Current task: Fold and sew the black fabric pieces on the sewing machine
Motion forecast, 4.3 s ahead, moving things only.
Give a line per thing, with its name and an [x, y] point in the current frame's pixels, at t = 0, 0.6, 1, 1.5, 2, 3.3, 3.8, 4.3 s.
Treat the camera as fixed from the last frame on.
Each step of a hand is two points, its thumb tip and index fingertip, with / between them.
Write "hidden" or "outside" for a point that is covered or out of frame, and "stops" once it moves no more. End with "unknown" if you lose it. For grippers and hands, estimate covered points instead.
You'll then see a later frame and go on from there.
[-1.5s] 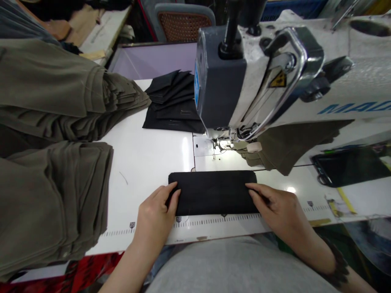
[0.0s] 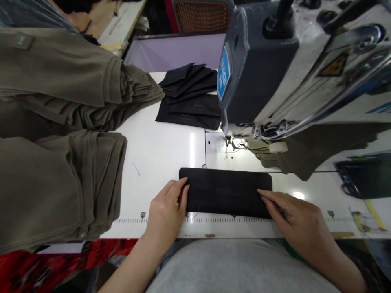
black fabric piece: [225, 192] [224, 192] [225, 192] [229, 195] [228, 195] [216, 171] [209, 151] [211, 153]
left hand: [187, 186]/[188, 180] [188, 186]/[188, 179] [187, 186]/[189, 179] [187, 188]/[189, 180] [220, 193]/[217, 178] [209, 150]/[205, 137] unknown
right hand: [268, 200]/[259, 192] [268, 198]/[257, 191] [267, 196]/[257, 185] [262, 205]/[258, 186] [251, 200]/[238, 186] [234, 192]/[228, 179] [231, 175]/[223, 163] [231, 174]/[224, 165]

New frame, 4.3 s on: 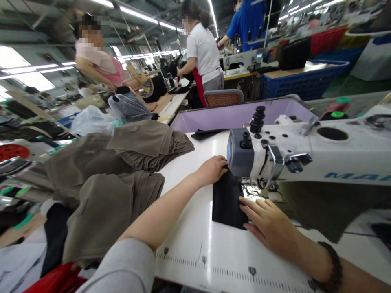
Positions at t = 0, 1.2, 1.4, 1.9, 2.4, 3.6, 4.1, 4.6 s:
black fabric piece: [228, 195] [229, 176] [228, 175] [228, 173] [230, 182] [223, 167] [214, 200] [214, 200]
left hand: [227, 170]/[230, 165] [245, 205]/[241, 189] [245, 204]/[241, 188] [244, 203]/[241, 188] [243, 211]/[243, 207] [240, 193]/[241, 189] [244, 223]/[242, 208] [241, 227]/[245, 220]
right hand: [247, 219]/[240, 209] [253, 214]/[248, 207] [253, 214]/[248, 206] [253, 213]/[248, 205] [252, 220]/[247, 212] [250, 209]/[246, 198] [254, 218]/[248, 210] [253, 230]/[250, 222]

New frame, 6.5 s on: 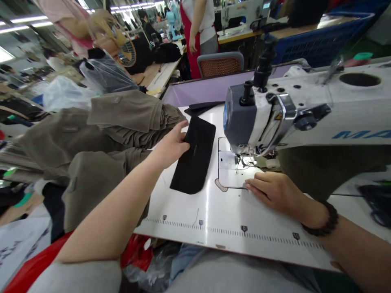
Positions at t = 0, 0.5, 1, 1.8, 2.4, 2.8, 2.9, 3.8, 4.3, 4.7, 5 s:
black fabric piece: [194, 155] [224, 173] [224, 155] [223, 151] [224, 151] [224, 154] [224, 154] [220, 138] [211, 171] [211, 169] [209, 163]
left hand: [192, 146]/[195, 123] [232, 205]/[235, 188] [235, 183]/[237, 168] [235, 177]/[238, 165] [234, 178]/[237, 170] [234, 183]/[238, 179] [234, 181]/[238, 176] [234, 163]/[236, 161] [240, 194]/[238, 187] [235, 192]/[238, 185] [233, 184]/[237, 178]
right hand: [249, 187]/[247, 186] [247, 199]/[243, 194] [248, 187]/[243, 180] [246, 183]/[242, 175] [246, 184]/[242, 177] [246, 188]/[243, 183] [246, 186]/[243, 180] [244, 179]/[241, 172] [249, 193]/[244, 187] [247, 194]/[244, 188] [245, 188]/[243, 181]

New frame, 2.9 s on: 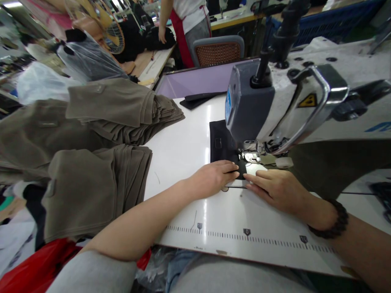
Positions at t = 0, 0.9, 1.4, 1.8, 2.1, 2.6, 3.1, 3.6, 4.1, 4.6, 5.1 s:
black fabric piece: [224, 151] [219, 133] [209, 171] [209, 169] [208, 163] [205, 149] [205, 146] [208, 116] stops
olive and black fabric piece: [332, 164] [332, 164] [332, 164] [332, 164] [332, 164] [332, 164] [333, 156] [344, 156] [338, 162] [331, 237] [232, 235]
left hand: [235, 180]/[239, 174] [235, 160]/[237, 158] [242, 195]/[240, 186] [237, 192]/[240, 184] [234, 183]/[238, 176] [233, 163]/[237, 160] [233, 159]/[237, 158] [221, 138]/[224, 141] [215, 191]/[226, 180] [288, 265]/[308, 244] [194, 220]/[205, 219]
right hand: [248, 185]/[245, 179] [247, 177]/[243, 169] [253, 193]/[247, 186] [250, 195]/[246, 187] [248, 187]/[245, 179] [250, 180]/[249, 175] [296, 172]/[303, 179] [306, 165]/[305, 172] [323, 169]/[313, 171] [318, 291]/[303, 288] [309, 269]/[272, 242]

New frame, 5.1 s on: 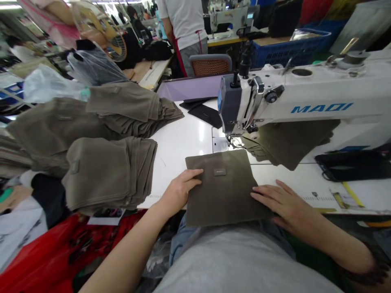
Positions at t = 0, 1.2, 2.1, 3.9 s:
olive and black fabric piece: [223, 189] [214, 168] stops
left hand: [195, 184]/[203, 185] [191, 174]/[195, 168] stops
right hand: [276, 212]/[251, 196] [243, 173]/[240, 168] [242, 171]/[239, 168] unknown

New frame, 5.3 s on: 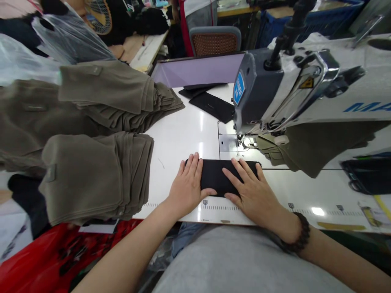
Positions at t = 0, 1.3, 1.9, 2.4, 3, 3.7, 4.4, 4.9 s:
olive and black fabric piece: [221, 177] [228, 139] [229, 135] [226, 138] [222, 124] [219, 115] [211, 155] [208, 143]
left hand: [216, 191]/[203, 160] [237, 150]/[230, 140] [237, 149]/[231, 140] [237, 163]/[238, 158] [236, 152]/[237, 148] [236, 146]/[235, 143] [239, 173]/[242, 167] [235, 158]/[238, 154]
right hand: [227, 192]/[224, 170] [246, 163]/[241, 154] [245, 161]/[241, 152] [247, 170]/[242, 165] [245, 161]/[242, 154] [246, 161]/[242, 154] [249, 173]/[245, 168] [246, 163]/[243, 156]

